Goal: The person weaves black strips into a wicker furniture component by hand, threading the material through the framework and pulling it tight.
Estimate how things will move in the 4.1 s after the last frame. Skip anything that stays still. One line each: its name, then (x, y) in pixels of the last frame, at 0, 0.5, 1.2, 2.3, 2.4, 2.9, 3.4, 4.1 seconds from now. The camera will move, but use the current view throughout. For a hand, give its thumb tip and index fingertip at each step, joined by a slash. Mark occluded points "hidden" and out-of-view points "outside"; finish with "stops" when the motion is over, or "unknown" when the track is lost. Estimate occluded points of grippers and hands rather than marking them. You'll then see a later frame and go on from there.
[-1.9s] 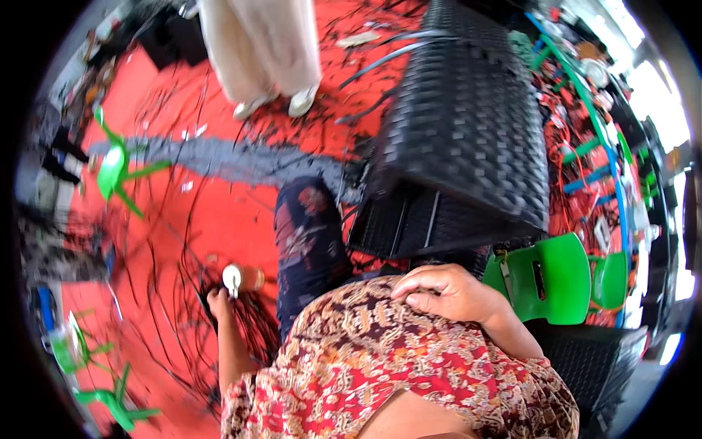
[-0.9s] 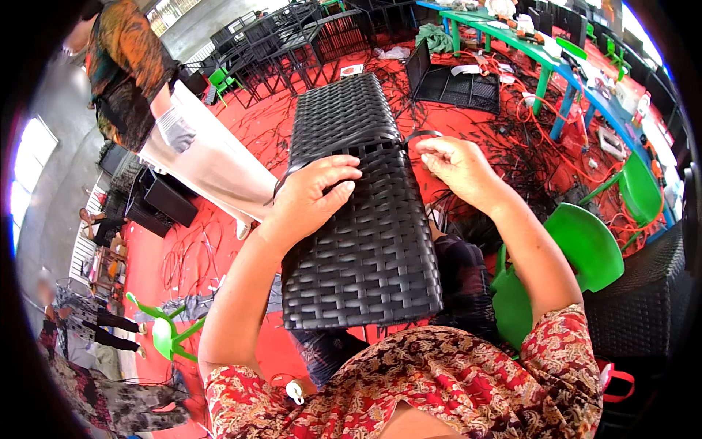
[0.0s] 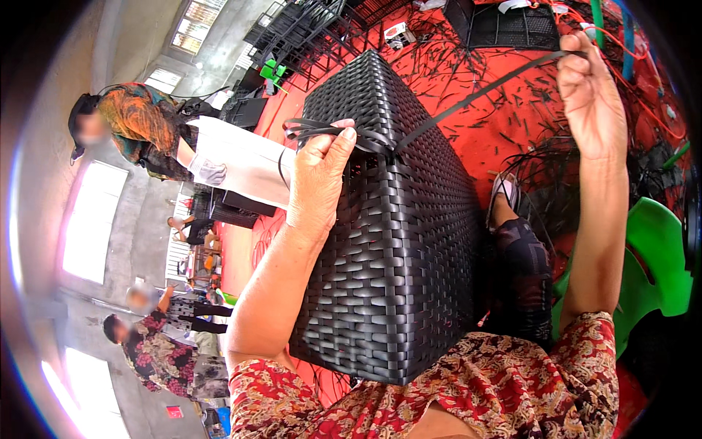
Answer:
black plastic weaving strip: (483, 91) (487, 112) (506, 136) (474, 118) (478, 118) (477, 116) (465, 113) (455, 150)
bunch of loose black strips: (329, 130) (325, 135) (335, 125) (355, 127) stops
left hand: (350, 132)/(358, 138) (339, 130)/(347, 131) (359, 136)/(358, 160) (375, 156)/(384, 156) (374, 157)/(381, 153) (372, 161)/(380, 157) (374, 164)/(380, 160) (374, 158)/(379, 150)
right hand: (594, 56)/(572, 33) (618, 94)/(608, 76) (596, 83)/(587, 84) (559, 100)/(573, 113) (571, 97)/(585, 109) (564, 57)/(584, 74) (538, 44)/(555, 53) (513, 117)/(522, 114)

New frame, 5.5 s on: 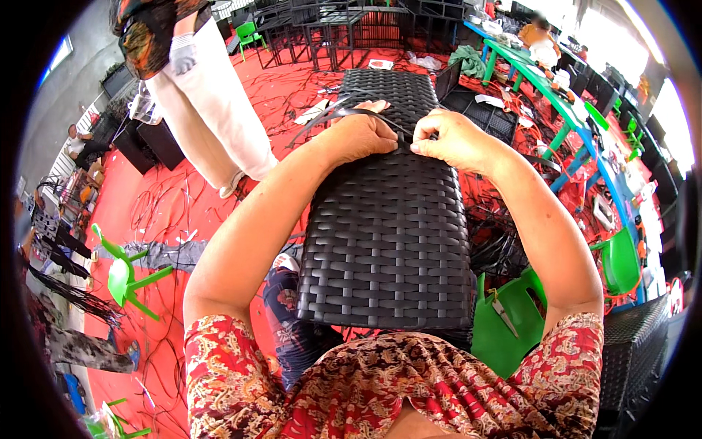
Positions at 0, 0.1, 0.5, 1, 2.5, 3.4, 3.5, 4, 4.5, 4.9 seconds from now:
black woven wicker furniture frame: (387, 209) (390, 208) (392, 207) (392, 206) (400, 201) (399, 199) (398, 199) (392, 201) (371, 210) (364, 219)
black plastic weaving strip: (406, 137) (409, 138) (407, 136) (380, 128) (375, 130) (364, 134) (364, 135) (356, 139) (341, 136) (330, 130)
bunch of loose black strips: (351, 111) (351, 112) (350, 106) (321, 106) (349, 103) (349, 103) (349, 103) (349, 103) (328, 128) (314, 106)
left hand: (393, 149)/(392, 147) (396, 149)/(393, 143) (399, 147)/(401, 145) (373, 122)/(373, 130) (365, 128)/(368, 129) (345, 136)/(349, 135) (347, 139)/(350, 136) (341, 137)/(348, 141) (332, 136)/(337, 138) (326, 140)/(334, 137)
right hand: (413, 146)/(424, 147) (419, 152)/(426, 152) (416, 149)/(426, 144) (380, 127)/(389, 142) (382, 129)/(390, 131) (374, 128)/(374, 132) (375, 131)/(373, 132) (365, 138)/(378, 139) (348, 129)/(352, 129) (330, 124)/(350, 133)

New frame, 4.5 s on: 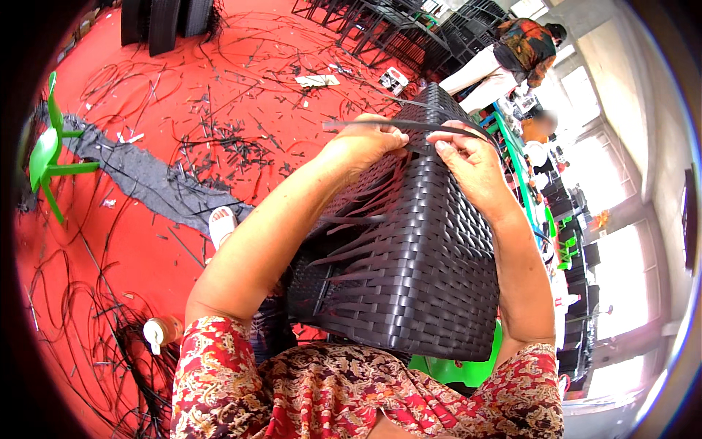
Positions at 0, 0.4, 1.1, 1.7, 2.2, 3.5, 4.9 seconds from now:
black woven wicker furniture frame: (406, 225) (398, 230) (405, 241) (395, 241) (389, 238) (435, 224) (432, 226)
black plastic weaving strip: (419, 143) (413, 131) (444, 178) (424, 171) (413, 176) (283, 150) hidden
bunch of loose black strips: (406, 125) (410, 97) (441, 111) (419, 116) (416, 116) (445, 151) (445, 151)
left hand: (409, 136)/(407, 139) (400, 135)/(404, 137) (441, 184)/(446, 187) (411, 167)/(416, 164) (387, 178)/(391, 174) (208, 180)/(209, 174) (433, 179)/(447, 170)
right hand: (436, 144)/(433, 145) (427, 129)/(437, 150) (451, 167)/(467, 175) (440, 155)/(441, 150) (439, 147)/(437, 146) (475, 223)/(482, 205) (473, 210)/(473, 198)

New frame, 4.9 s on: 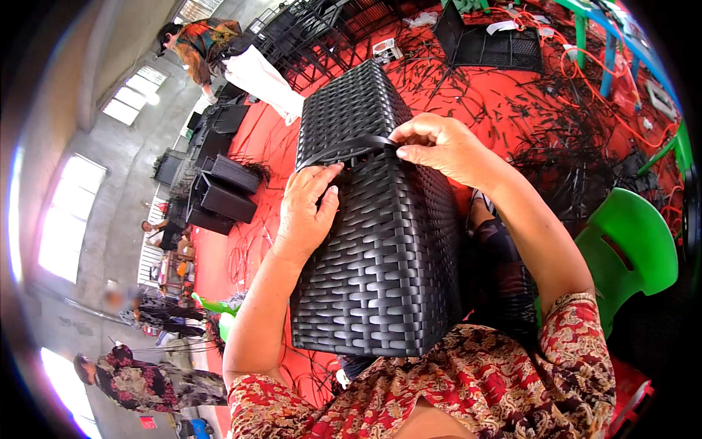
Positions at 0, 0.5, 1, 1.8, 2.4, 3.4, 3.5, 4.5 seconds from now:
black woven wicker furniture frame: (371, 214) (381, 215) (374, 218) (378, 212) (397, 216) (420, 218) (420, 219) (412, 253)
black plastic weaving strip: (378, 142) (427, 118) (485, 116) (497, 119) (431, 65) (375, 119) (375, 119) (330, 88)
bunch of loose black strips: (335, 151) (325, 148) (329, 134) (300, 153) (317, 143) (310, 128) (309, 131) (279, 149)
left hand: (334, 188)/(338, 168) (348, 169)/(345, 154) (357, 150)/(343, 149) (376, 149)/(375, 142) (355, 152)/(358, 149) (358, 150)/(359, 144) (356, 148)/(357, 144) (336, 137)/(337, 134)
right hand: (403, 151)/(395, 141) (462, 68)/(455, 76) (575, 82)/(558, 87) (581, 105)/(572, 113) (495, 103)/(471, 81) (404, 166)/(393, 157) (404, 166)/(393, 156) (415, 129)/(414, 136)

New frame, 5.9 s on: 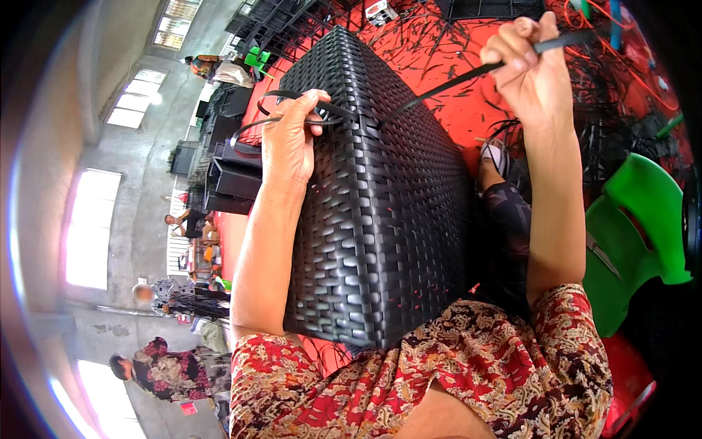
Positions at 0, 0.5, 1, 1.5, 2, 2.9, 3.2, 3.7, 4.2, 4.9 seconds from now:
black plastic weaving strip: (466, 77) (468, 98) (427, 120) (387, 128) (377, 126) (395, 68) (387, 96) (370, 97) (382, 84) (371, 80)
bunch of loose black strips: (291, 99) (317, 102) (303, 106) (281, 115) (289, 99) (288, 114) (289, 113) (285, 101) (300, 99) (294, 86)
left hand: (310, 95)/(311, 105) (300, 90)/(306, 89) (298, 86)/(305, 89) (321, 111)/(323, 106) (318, 92)/(322, 84) (343, 121)/(341, 113) (332, 116)/(327, 103) (332, 103)/(328, 96) (341, 103)/(336, 93) (342, 94)/(346, 92)
right hand: (546, 19)/(532, 38) (554, 36)/(553, 58) (470, 134)/(474, 141) (426, 125)/(429, 133) (399, 132)/(410, 138) (393, 93)/(401, 98) (378, 115)/(382, 113) (373, 107)/(378, 96) (377, 105)/(379, 100) (365, 98)/(366, 90)

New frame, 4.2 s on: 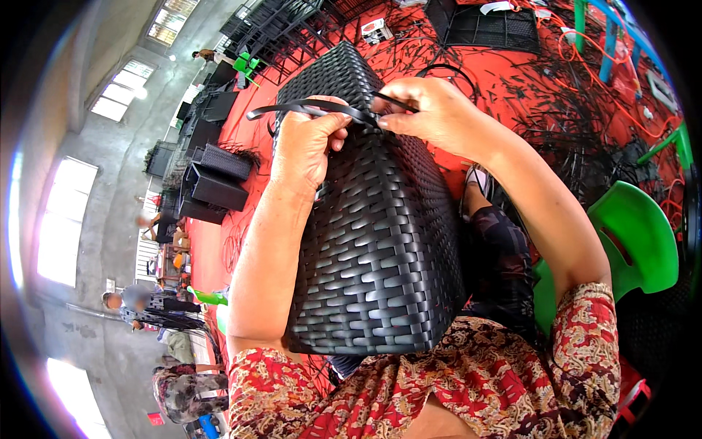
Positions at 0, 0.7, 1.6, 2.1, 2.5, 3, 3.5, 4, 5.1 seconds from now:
black woven wicker furniture frame: (371, 209) (369, 206) (358, 215) stops
black plastic weaving strip: (395, 102) (382, 97) (383, 133) (387, 131) (387, 136) (378, 132) (378, 136) (363, 141) (381, 131)
bunch of loose black strips: (307, 106) (304, 92) (291, 100) (283, 96) (293, 86) (289, 87) (290, 96) (289, 100) (285, 133)
left hand: (349, 116)/(345, 105) (352, 107)/(355, 106) (338, 110)/(342, 111) (347, 104)/(353, 108) (347, 107)/(355, 112) (350, 99)/(359, 109) (347, 106)/(355, 112) (344, 108)/(352, 118) (362, 146)/(365, 136)
right hand: (388, 122)/(389, 117) (373, 114)/(374, 106) (393, 131)/(402, 132) (402, 129)/(408, 139) (398, 133)/(406, 143) (383, 131)/(400, 140) (384, 135)/(402, 148) (371, 140)/(390, 152) (395, 131)/(399, 129)

